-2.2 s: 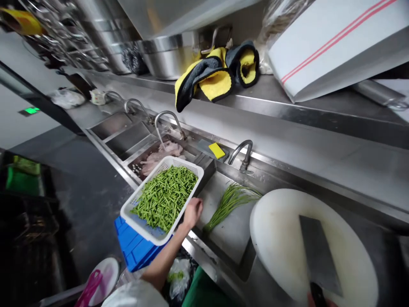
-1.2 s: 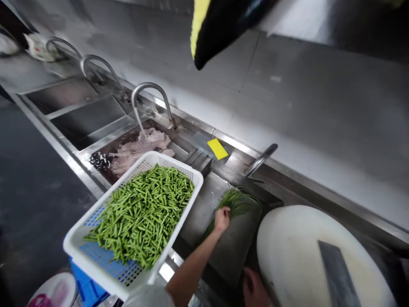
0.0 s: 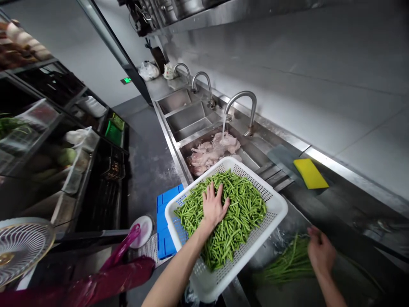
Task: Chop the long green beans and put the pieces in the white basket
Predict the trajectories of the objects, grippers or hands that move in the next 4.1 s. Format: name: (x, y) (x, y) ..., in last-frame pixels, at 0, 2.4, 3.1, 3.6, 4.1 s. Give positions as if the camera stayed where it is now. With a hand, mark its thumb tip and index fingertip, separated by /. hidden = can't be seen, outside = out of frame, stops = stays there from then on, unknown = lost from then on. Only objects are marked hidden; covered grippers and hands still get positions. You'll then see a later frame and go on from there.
bunch of long green beans: (291, 263) outside outside outside hidden
left hand: (227, 197)/(222, 183) outside outside outside outside
right hand: (311, 230)/(307, 228) outside outside outside unknown

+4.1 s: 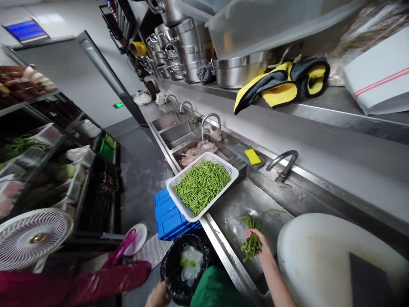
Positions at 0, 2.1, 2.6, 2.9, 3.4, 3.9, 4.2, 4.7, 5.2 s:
bunch of long green beans: hidden (232, 217) (241, 220) (247, 221) (260, 224) (274, 238) (279, 243) (290, 249) (317, 228)
loose long green bean: (272, 211) hidden hidden hidden (282, 222) (284, 239) (286, 240) (304, 257) outside
left hand: (179, 285)/(177, 279) (237, 221)/(234, 218) unknown

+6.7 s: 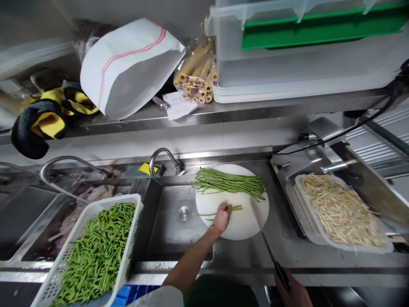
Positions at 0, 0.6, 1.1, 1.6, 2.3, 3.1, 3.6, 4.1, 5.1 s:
black-handled cleaver: (263, 235) (245, 233) (237, 236) (230, 239) (234, 242) (233, 240) (233, 235) (230, 239) (222, 237)
loose long green bean: (224, 211) (225, 213) (221, 215) (215, 217) (210, 214) (209, 212) (209, 220) (208, 217) (213, 214)
left hand: (233, 213)/(234, 207) (223, 218)/(224, 220) (214, 221)/(215, 221) (209, 222)/(211, 223) (209, 222)/(211, 222) (198, 210)/(199, 210) (201, 220)/(202, 222) (197, 219)/(197, 223) (207, 221)/(207, 224)
right hand: (276, 276)/(274, 269) (260, 273)/(257, 269) (256, 276)/(253, 271) (250, 275)/(246, 269) (257, 285)/(253, 277) (257, 280)/(253, 272) (254, 274)/(252, 271) (251, 273)/(250, 270) (248, 269)/(249, 274)

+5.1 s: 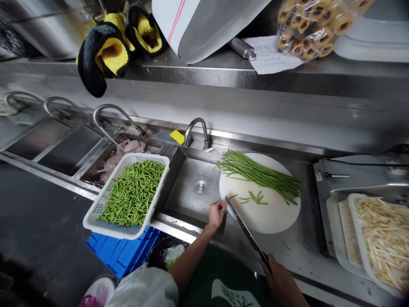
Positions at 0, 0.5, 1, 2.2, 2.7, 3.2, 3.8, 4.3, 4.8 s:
bunch of long green beans: (260, 174) (260, 174) (260, 174) (260, 174) (264, 174) (249, 187) (247, 194) stops
black-handled cleaver: (241, 223) (263, 232) (287, 241) (176, 206) (246, 223) (315, 239) (298, 200) (297, 196) (285, 195)
loose long green bean: (231, 198) (246, 198) (246, 198) hidden hidden hidden hidden hidden hidden
left hand: (228, 204)/(227, 205) (166, 258)/(166, 257) (232, 208)/(231, 196) (128, 196)/(123, 191) (256, 172)/(260, 165) (265, 197)/(262, 184) (274, 190)/(272, 179) (272, 188)/(268, 179) (270, 184)/(267, 182)

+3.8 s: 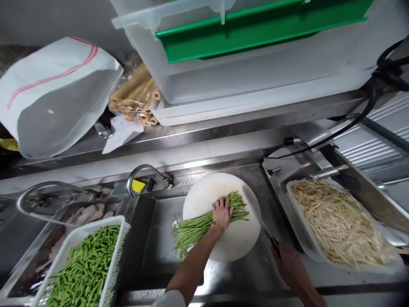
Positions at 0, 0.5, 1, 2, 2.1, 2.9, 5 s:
bunch of long green beans: (210, 222) (211, 221) (209, 222) (204, 225) (204, 223) (198, 208) (197, 215)
black-handled cleaver: (254, 207) (252, 204) (243, 207) (231, 199) (231, 197) (259, 213) (262, 246)
left hand: (232, 207)/(228, 196) (229, 205)/(225, 197) (226, 202)/(225, 201) (230, 213)/(224, 201) (230, 215)/(223, 201) (238, 198)/(234, 187) (206, 197)/(202, 191)
right hand: (270, 247)/(271, 251) (268, 236)/(269, 240) (262, 236)/(262, 240) (246, 221)/(246, 225) (245, 216)/(245, 221) (267, 230)/(276, 244) (276, 280)/(275, 284)

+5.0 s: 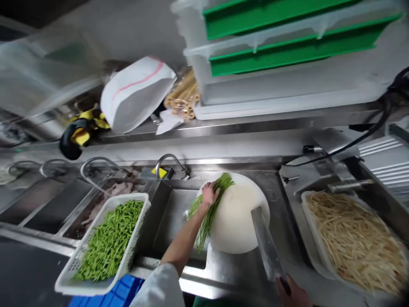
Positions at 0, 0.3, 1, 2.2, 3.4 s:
bunch of long green beans: (208, 205) (210, 202) (221, 210) stops
black-handled cleaver: (267, 244) (267, 231) (268, 207) (267, 214) (291, 235)
left hand: (219, 189)/(215, 184) (228, 189)/(220, 179) (245, 211)/(242, 198) (247, 203)/(250, 204) (255, 205)/(254, 204)

